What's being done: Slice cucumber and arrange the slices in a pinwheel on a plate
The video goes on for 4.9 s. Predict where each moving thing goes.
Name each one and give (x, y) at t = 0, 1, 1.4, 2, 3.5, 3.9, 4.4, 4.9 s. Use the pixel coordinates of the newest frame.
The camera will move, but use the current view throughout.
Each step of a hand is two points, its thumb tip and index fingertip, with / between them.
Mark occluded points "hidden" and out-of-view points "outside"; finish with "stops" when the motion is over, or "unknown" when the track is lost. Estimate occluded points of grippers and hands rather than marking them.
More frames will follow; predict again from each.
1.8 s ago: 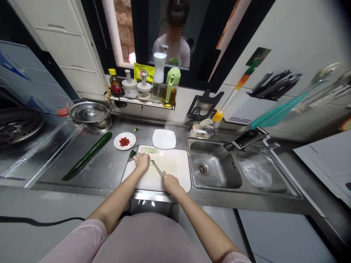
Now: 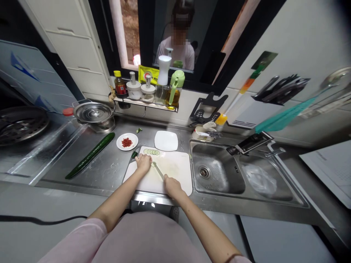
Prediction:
kitchen knife: (161, 173) (176, 174) (176, 174) (175, 174) (176, 174) (176, 174) (168, 175) (167, 175)
round cucumber slice: (154, 164) (154, 164) (154, 166) (144, 159) hidden hidden hidden hidden
round cucumber slice: hidden hidden hidden hidden (158, 152) (160, 159) (157, 164) (157, 164)
left hand: (150, 160)/(151, 162) (153, 162)/(153, 162) (151, 164)/(152, 164) (141, 158)/(142, 158) (156, 154)/(157, 152) (158, 158)/(158, 156) (154, 161)/(156, 161) (154, 161)/(157, 162)
right hand: (168, 182)/(165, 179) (179, 182)/(180, 182) (180, 183)/(180, 183) (179, 182)/(179, 183) (180, 182)/(180, 183) (180, 182)/(180, 183) (174, 183)/(174, 184) (173, 182)/(172, 182)

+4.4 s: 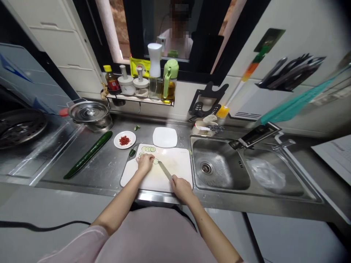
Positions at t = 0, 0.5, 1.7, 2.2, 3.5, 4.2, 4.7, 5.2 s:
round cucumber slice: (156, 161) (156, 161) (156, 161) (156, 161) (156, 161) (156, 161) (154, 161) (141, 159)
left hand: (152, 159)/(154, 159) (152, 159)/(155, 159) (152, 159)/(155, 159) (153, 160)/(155, 159) (152, 161)/(155, 157) (153, 162)/(155, 158) (152, 161)/(153, 161) (139, 160)/(140, 157)
right hand: (173, 180)/(173, 181) (171, 180)/(170, 180) (170, 178)/(168, 176) (170, 177)/(167, 176) (171, 178)/(168, 176) (172, 179)/(169, 177) (173, 182)/(171, 180) (172, 181)/(170, 181)

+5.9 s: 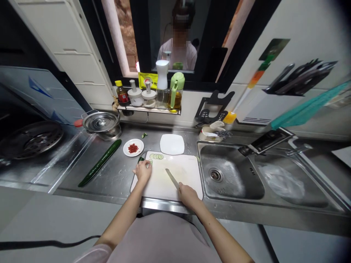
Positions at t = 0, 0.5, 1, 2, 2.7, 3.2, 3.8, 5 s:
round cucumber slice: hidden (162, 156) (162, 157) (164, 168) stops
left hand: (150, 164)/(150, 163) (160, 157)/(161, 154) (160, 158)/(162, 156) (159, 168)/(161, 166) stops
right hand: (181, 189)/(179, 189) (181, 189)/(179, 189) (181, 189)/(179, 189) (180, 187)/(179, 187) (181, 187)/(178, 185) (181, 185)/(177, 183) stops

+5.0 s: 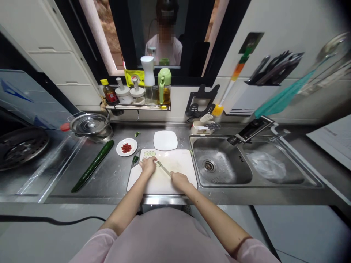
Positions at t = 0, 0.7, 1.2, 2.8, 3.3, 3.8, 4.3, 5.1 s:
kitchen knife: (166, 171) (177, 166) (177, 166) (177, 165) (177, 164) (177, 164) (170, 172) (168, 173)
round cucumber slice: (159, 164) (159, 164) (156, 165) (147, 159) hidden hidden hidden hidden
round cucumber slice: hidden hidden hidden (153, 153) (154, 153) (160, 164) stops
left hand: (154, 163)/(157, 160) (157, 163)/(157, 161) (157, 165)/(157, 164) (148, 158)/(149, 156) (152, 153)/(154, 153) (158, 162)/(158, 161) stops
right hand: (175, 178)/(172, 177) (182, 174)/(183, 174) (182, 173)/(183, 173) (182, 174)/(181, 172) (182, 173)/(181, 172) (182, 174)/(181, 172) (178, 180)/(177, 179) (178, 182)/(174, 180)

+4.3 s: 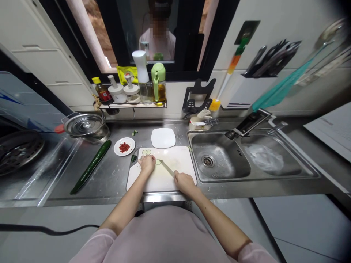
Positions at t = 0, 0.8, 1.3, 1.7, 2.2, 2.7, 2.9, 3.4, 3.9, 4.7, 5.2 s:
kitchen knife: (169, 169) (167, 170) (166, 169) (165, 168) (165, 168) (165, 167) (167, 169) (169, 170) (177, 165) stops
round cucumber slice: (158, 162) (158, 162) (158, 162) (158, 162) (158, 162) (158, 162) (158, 162) (158, 162) (160, 161) (144, 169) (143, 168)
left hand: (154, 159)/(155, 160) (154, 159)/(155, 160) (154, 159)/(155, 160) (154, 159)/(155, 160) (154, 159)/(155, 159) (155, 159)/(155, 159) (155, 159)/(155, 159) (155, 157)/(156, 159) (157, 160)/(159, 161) (141, 169)/(141, 168) (138, 167)/(140, 166)

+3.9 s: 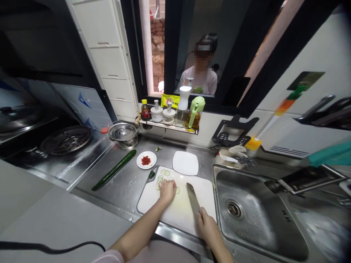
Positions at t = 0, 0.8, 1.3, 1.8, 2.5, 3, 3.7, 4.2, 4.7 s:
kitchen knife: (194, 202) (192, 202) (192, 201) (192, 201) (192, 201) (191, 200) (189, 203) (184, 204) (182, 205)
round cucumber slice: (177, 190) (158, 192) (157, 190) hidden hidden hidden hidden hidden hidden
round cucumber slice: hidden hidden hidden (166, 174) (167, 174) (175, 187) stops
left hand: (173, 187)/(176, 188) (155, 190)/(156, 190) (153, 188)/(155, 187) (162, 180)/(163, 178) (165, 173)/(166, 172) (172, 185)/(173, 184) stops
right hand: (199, 213)/(198, 211) (197, 213)/(196, 214) (196, 213)/(196, 214) (196, 213)/(196, 214) (196, 214)/(196, 213) (195, 214)/(195, 213) (194, 213)/(194, 214) (191, 217)/(190, 216) (190, 220)/(188, 216)

